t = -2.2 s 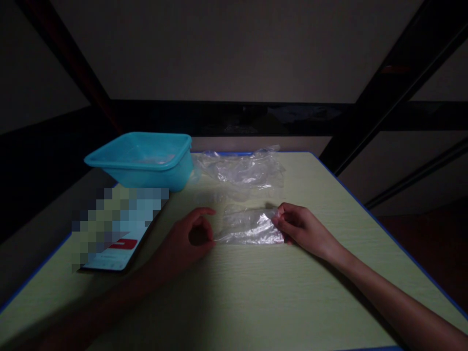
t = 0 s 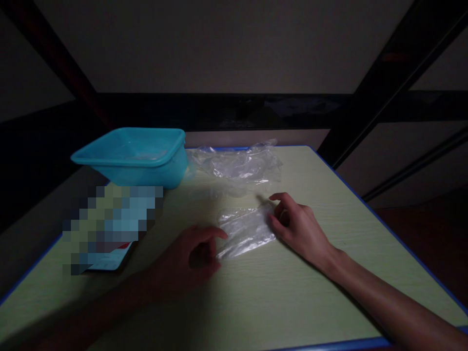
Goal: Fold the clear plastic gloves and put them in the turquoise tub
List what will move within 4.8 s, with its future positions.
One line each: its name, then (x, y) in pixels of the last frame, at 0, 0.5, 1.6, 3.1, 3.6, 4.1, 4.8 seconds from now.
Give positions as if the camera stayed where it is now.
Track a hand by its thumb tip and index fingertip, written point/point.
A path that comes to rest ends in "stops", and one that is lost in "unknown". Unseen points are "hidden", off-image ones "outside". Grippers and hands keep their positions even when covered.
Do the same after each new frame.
left hand: (217, 261)/(227, 240) (222, 267)/(231, 260) (219, 266)/(229, 263) (257, 312)/(269, 250) (242, 324)/(260, 260) (216, 239)/(229, 218) (221, 247)/(233, 234)
right hand: (272, 217)/(266, 202) (277, 217)/(274, 210) (276, 248)/(257, 216) unknown

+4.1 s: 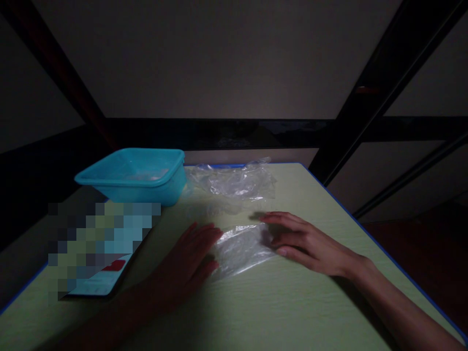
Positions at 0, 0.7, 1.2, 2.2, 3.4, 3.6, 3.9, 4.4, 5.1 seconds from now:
clear plastic glove: (243, 250) (247, 247) (251, 249) (260, 255) (259, 256) (259, 255) (258, 253) (259, 254) (264, 256)
left hand: (211, 259)/(224, 237) (216, 267)/(229, 253) (220, 284)/(236, 264) (224, 303)/(243, 290) (221, 275)/(233, 269) (223, 276)/(233, 272) (222, 276)/(231, 273) (223, 276)/(234, 272) (233, 314)/(253, 280)
right hand: (275, 254)/(266, 249) (274, 238)/(266, 228) (270, 238)/(263, 220) (262, 232)/(264, 220) (253, 221)/(256, 220) (253, 222)/(258, 222) (254, 218)/(261, 217) (253, 223)/(259, 225) (257, 225)/(261, 225)

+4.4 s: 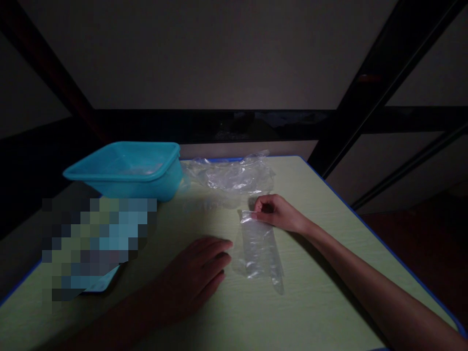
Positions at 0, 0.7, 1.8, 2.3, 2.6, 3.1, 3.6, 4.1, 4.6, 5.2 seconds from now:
clear plastic glove: (257, 247) (263, 249) (264, 254) (264, 258) (265, 261) stops
left hand: (221, 270)/(232, 266) (232, 306)/(251, 273) (224, 284)/(242, 256) (226, 271)/(238, 239) (227, 262)/(237, 231) (230, 268)/(244, 235) (233, 272)/(247, 243) (232, 271)/(247, 244) (232, 274)/(247, 243) (233, 275)/(247, 244)
right hand: (251, 217)/(258, 218) (255, 219)/(259, 219) (249, 221)/(247, 213) (247, 221)/(247, 214) (248, 223)/(248, 213) (248, 225)/(247, 212) (254, 223)/(253, 212) (259, 220)/(261, 209) (250, 237)/(252, 237) (280, 267)/(258, 240)

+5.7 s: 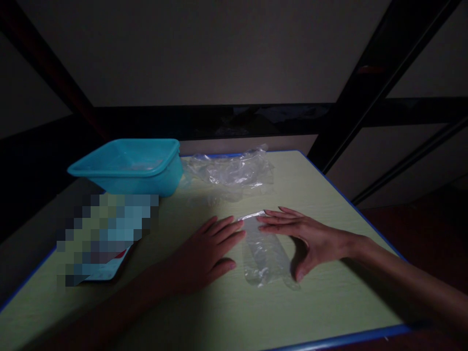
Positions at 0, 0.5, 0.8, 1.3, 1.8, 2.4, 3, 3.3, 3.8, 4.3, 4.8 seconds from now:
clear plastic glove: (265, 251) (255, 253) (254, 255) (250, 261) (249, 260) (250, 259) (241, 243) (237, 238) (231, 232) (233, 235) (239, 243)
left hand: (233, 263)/(247, 236) (226, 265)/(240, 237) (226, 265)/(241, 238) (226, 264)/(240, 240) (225, 263)/(240, 240) (225, 264)/(241, 241) (234, 235)/(239, 227) (233, 235)/(232, 241) (226, 227)/(224, 235) (227, 226)/(229, 226) (220, 233)/(233, 230)
right hand: (295, 281)/(258, 230) (254, 225)/(249, 209) (256, 231)/(250, 216) (255, 239)/(251, 222) (257, 230)/(256, 220) (254, 228)/(248, 207) (246, 216)/(252, 190) (244, 212)/(253, 190) (237, 229)/(242, 225) (238, 230)/(244, 226) (245, 223)/(243, 224)

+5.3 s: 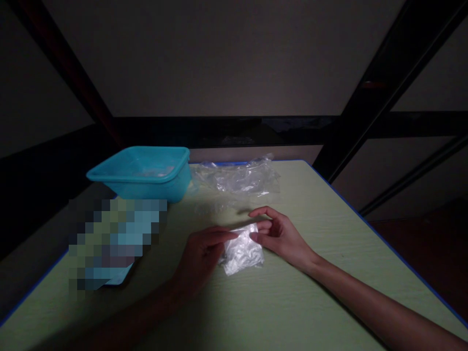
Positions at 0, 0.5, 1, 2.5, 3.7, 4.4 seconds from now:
left hand: (224, 242)/(242, 238) (234, 240)/(230, 223) (231, 238)/(234, 224) (235, 252)/(245, 233) (236, 254)/(243, 229) (236, 252)/(242, 229)
right hand: (247, 238)/(250, 219) (249, 234)/(261, 229) (247, 248)/(244, 243) (250, 255)/(234, 225) (252, 242)/(240, 228) (251, 250)/(238, 227)

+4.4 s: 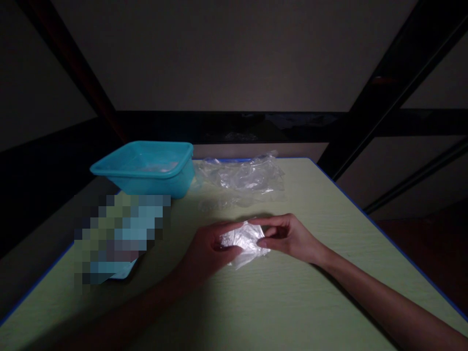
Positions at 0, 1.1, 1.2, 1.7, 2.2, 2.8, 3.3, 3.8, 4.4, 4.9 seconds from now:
clear plastic glove: (245, 243) (244, 237) (243, 237) (243, 235) (244, 234) (249, 229) (256, 217) (258, 216) (256, 224) (261, 219)
left hand: (241, 249)/(246, 226) (240, 250)/(242, 222) (240, 249)/(241, 220) (240, 249)/(241, 216) (240, 247)/(239, 210) (242, 249)/(245, 218) (243, 250)/(251, 233) (241, 247)/(251, 230) (182, 190)/(173, 184) (153, 181)/(142, 180)
right hand: (256, 247)/(243, 224) (256, 244)/(243, 217) (255, 243)/(243, 216) (256, 242)/(244, 216) (255, 240)/(244, 216) (257, 236)/(249, 218) (261, 226)/(260, 205) (263, 222)/(262, 202) (260, 227)/(257, 210) (264, 220)/(260, 206)

